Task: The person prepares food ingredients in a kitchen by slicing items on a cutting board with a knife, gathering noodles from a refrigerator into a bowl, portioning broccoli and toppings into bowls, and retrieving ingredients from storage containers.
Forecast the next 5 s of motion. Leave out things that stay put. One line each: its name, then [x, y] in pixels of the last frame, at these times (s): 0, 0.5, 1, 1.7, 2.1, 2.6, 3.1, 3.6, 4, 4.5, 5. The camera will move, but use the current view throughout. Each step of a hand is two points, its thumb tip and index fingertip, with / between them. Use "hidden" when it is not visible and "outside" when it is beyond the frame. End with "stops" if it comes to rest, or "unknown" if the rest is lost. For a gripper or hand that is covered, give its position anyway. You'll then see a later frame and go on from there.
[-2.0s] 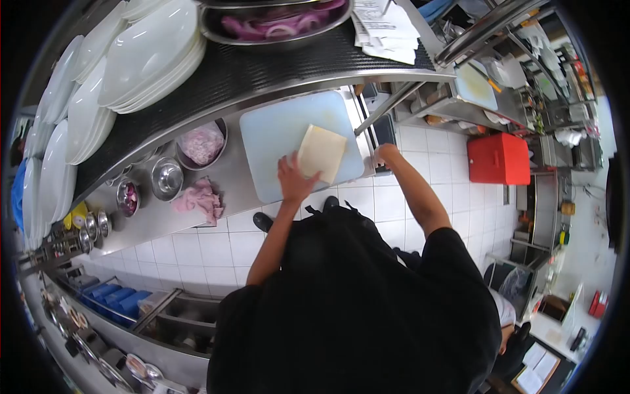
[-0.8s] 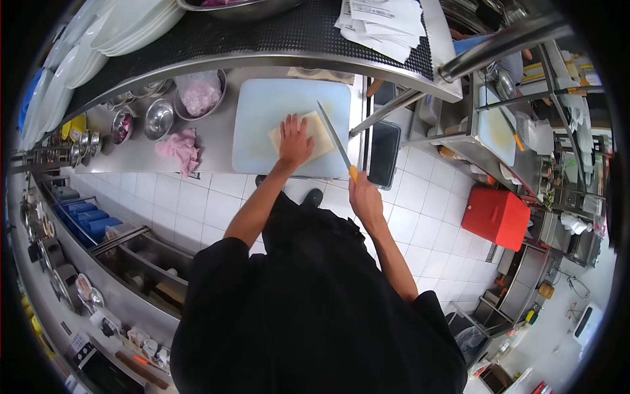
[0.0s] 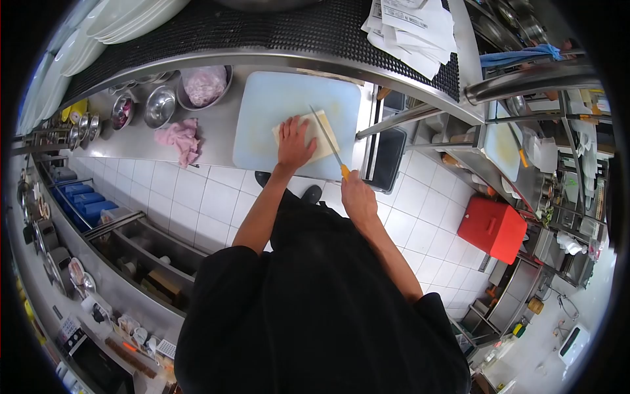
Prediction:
long knife with orange handle: [331, 144] [329, 145] [327, 142] [316, 141] [315, 144] [307, 134] [301, 144] [300, 141] [297, 147] stops
left hand: [313, 139]/[307, 121] [313, 139]/[307, 120] [312, 139]/[306, 119] [294, 142]/[290, 126] [293, 142]/[291, 127] [282, 145]/[280, 128] [280, 145]/[280, 130] [275, 136]/[272, 123] [276, 137]/[277, 127] stops
right hand: [343, 181]/[353, 183] [344, 183]/[353, 184] [343, 179]/[352, 181] [331, 181]/[344, 180] [327, 181]/[339, 180] [318, 172]/[332, 168] [313, 180]/[326, 178] [312, 176]/[324, 173] [311, 185]/[326, 179] [306, 185]/[319, 183] [308, 181]/[323, 178]

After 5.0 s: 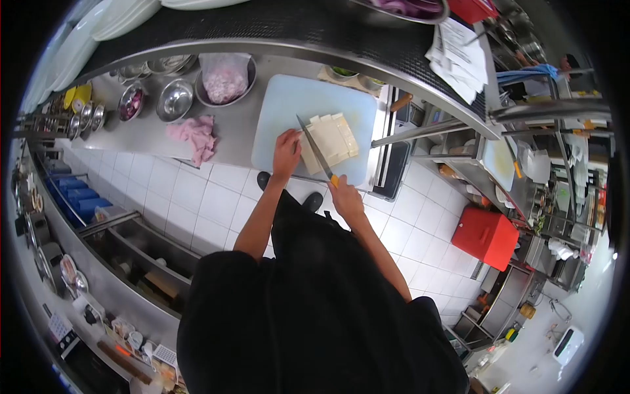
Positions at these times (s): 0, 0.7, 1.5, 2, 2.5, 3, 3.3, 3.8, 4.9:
pale tofu block: [328, 143] [327, 140] [323, 136] [318, 138] [255, 114] [177, 98] [171, 100] stops
long knife with orange handle: [318, 154] [396, 205] [391, 156] [391, 156] [391, 156] [391, 156] [391, 156] [391, 156] hidden
pink cloth: [194, 137] [194, 137] [194, 137] [194, 137] [194, 137] [194, 137] [186, 136] [277, 120] [209, 132]
left hand: [299, 142]/[299, 134] [316, 154]/[308, 151] [324, 148]/[303, 145] [319, 142]/[320, 137] [252, 114]/[262, 112] [167, 94]/[179, 95] [153, 114]/[149, 111] [197, 148]/[199, 138] [88, 212]/[88, 210]
right hand: [330, 185]/[343, 182] [388, 188]/[392, 193] [328, 142]/[339, 138] [321, 145]/[323, 137] [249, 125]/[262, 112] [170, 102]/[179, 87] [175, 142]/[176, 130] [273, 127]/[289, 112] [188, 109]/[193, 107]

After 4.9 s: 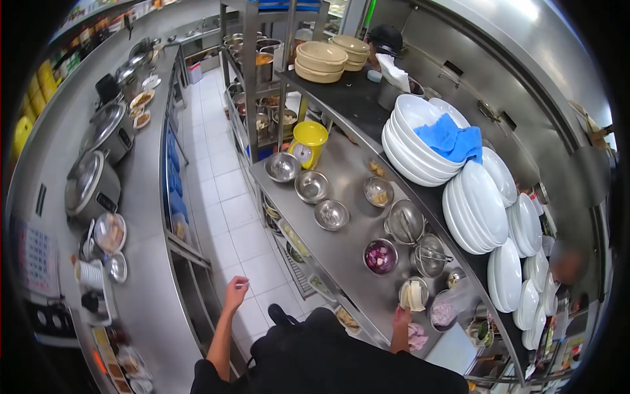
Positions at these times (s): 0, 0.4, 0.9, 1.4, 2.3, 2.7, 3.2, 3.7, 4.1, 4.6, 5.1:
pale tofu block: [413, 295] [388, 294] [388, 294] [388, 294] [388, 294] [388, 294] [388, 294] [388, 294] [388, 294] [388, 294] hidden
small steel bowl: [413, 294] [391, 295] [391, 295] [391, 295] [391, 295] [391, 295] [391, 295] [391, 295] [391, 295] [391, 295] hidden
small steel bowl: [311, 187] [311, 187] [311, 187] [314, 193] [390, 243] [466, 283] [476, 282] hidden hidden hidden hidden
wide-rimmed steel bowl: hidden hidden hidden hidden hidden hidden hidden [476, 306] [349, 283] [201, 206] [199, 105]
left hand: [247, 284]/[247, 281] [256, 234]/[256, 235] [280, 176]/[280, 173] [308, 177]/[309, 173] [386, 226]/[383, 216] [417, 272]/[417, 270] [304, 270]/[304, 267] [325, 272]/[325, 272] [304, 264]/[308, 258] [188, 213]/[191, 209] [159, 115]/[157, 110]
right hand: [407, 305]/[405, 303] [389, 311]/[387, 311] [382, 307]/[381, 305] [308, 305]/[308, 308] [403, 264]/[398, 262] [475, 292]/[472, 286] [482, 278]/[479, 278] [486, 295]/[486, 295] [358, 298]/[357, 297] [241, 212]/[242, 213] [203, 106]/[206, 112]

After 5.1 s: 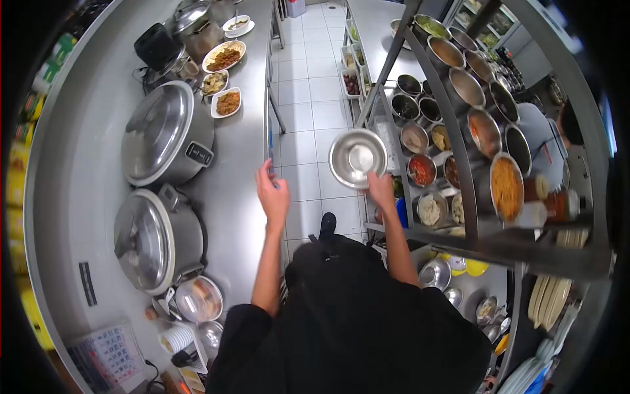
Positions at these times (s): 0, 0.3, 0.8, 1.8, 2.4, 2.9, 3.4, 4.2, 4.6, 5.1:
wide-rimmed steel bowl: [357, 159] [319, 74] [330, 11] outside outside outside outside [417, 16] [426, 24] [432, 33]
glass refrigerator door: [484, 20] [484, 20] [484, 20] [484, 20] [484, 20] [483, 15] [469, 7] [443, 56] stops
left hand: [279, 179]/[274, 164] [299, 86]/[299, 78] [286, 11]/[288, 6] outside outside outside outside [417, 12]/[417, 15] [425, 20]/[425, 23] [428, 23]/[427, 26]
right hand: [369, 174]/[369, 177] [334, 80]/[331, 82] [339, 13]/[344, 11] outside outside outside outside [427, 19]/[426, 21] [462, 30]/[465, 31] [459, 29]/[462, 31]

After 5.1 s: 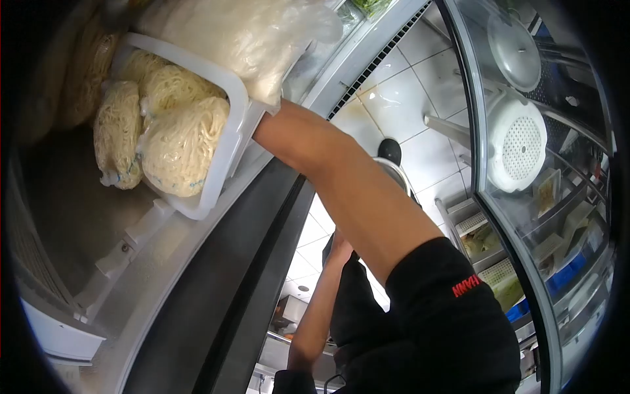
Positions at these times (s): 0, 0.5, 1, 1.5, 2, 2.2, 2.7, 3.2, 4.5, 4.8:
wide-rimmed steel bowl: [386, 182] [345, 190] [341, 151] [364, 139] [339, 177] [337, 184] [339, 165] [398, 213] [383, 197] [365, 199]
bunch of noodle-like bean sprouts: hidden hidden hidden [365, 142] [332, 187] [335, 182] [341, 168] [400, 232] [383, 196] [359, 202]
left hand: [359, 220]/[356, 207] [350, 208]/[347, 193] [342, 178]/[337, 163] [364, 171]/[356, 149] [352, 201]/[342, 179] [353, 207]/[342, 186] [343, 195]/[336, 176] [391, 251]/[380, 217] [386, 230]/[377, 205] [375, 221]/[367, 198]
right hand: [202, 89]/[196, 74] [203, 95]/[195, 80] [248, 75]/[236, 56] [331, 108]/[312, 91] [201, 93]/[194, 77] [200, 94]/[193, 77] [227, 78]/[217, 60] [422, 250]/[405, 232] [452, 169]/[448, 145] [232, 58]/[232, 42]

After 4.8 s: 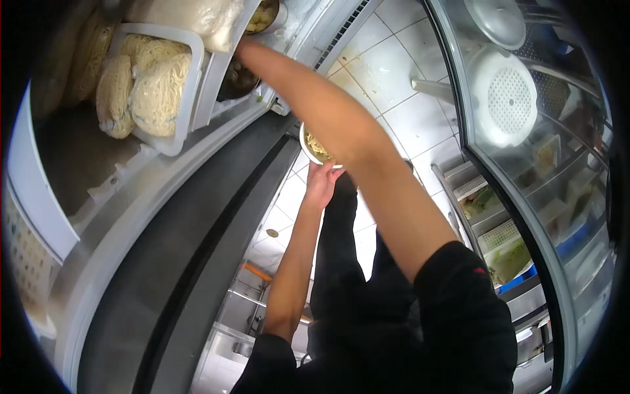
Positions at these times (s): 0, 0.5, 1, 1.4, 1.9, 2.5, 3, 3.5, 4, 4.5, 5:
wide-rimmed steel bowl: [323, 142] [350, 120] [358, 119] [326, 167] [332, 256] [318, 341] [350, 366] [382, 360] [370, 362] stops
glass refrigerator door: [534, 123] [534, 123] [534, 123] [534, 123] [534, 123] hidden hidden hidden hidden hidden outside
bunch of noodle-like bean sprouts: [318, 145] [347, 121] [360, 120] [324, 168] [332, 255] [318, 341] [350, 366] [382, 360] [370, 362] stops
left hand: [334, 159]/[327, 142] [356, 150]/[346, 132] [362, 150]/[353, 130] [332, 192]/[327, 173] [339, 280]/[333, 263] [332, 346]/[326, 339] [358, 368]/[355, 363] [382, 362]/[385, 357] [366, 366]/[368, 360] [360, 365]/[364, 360] [363, 368]/[369, 362]
right hand: [202, 45]/[202, 34] [370, 118]/[367, 111] [371, 102]/[369, 84] [190, 36]/[193, 33] [453, 184]/[443, 180] [577, 214]/[566, 194] [288, 324]/[289, 323] [287, 372]/[285, 371] [279, 364]/[276, 363] [278, 363]/[278, 359] [271, 349]/[269, 351]

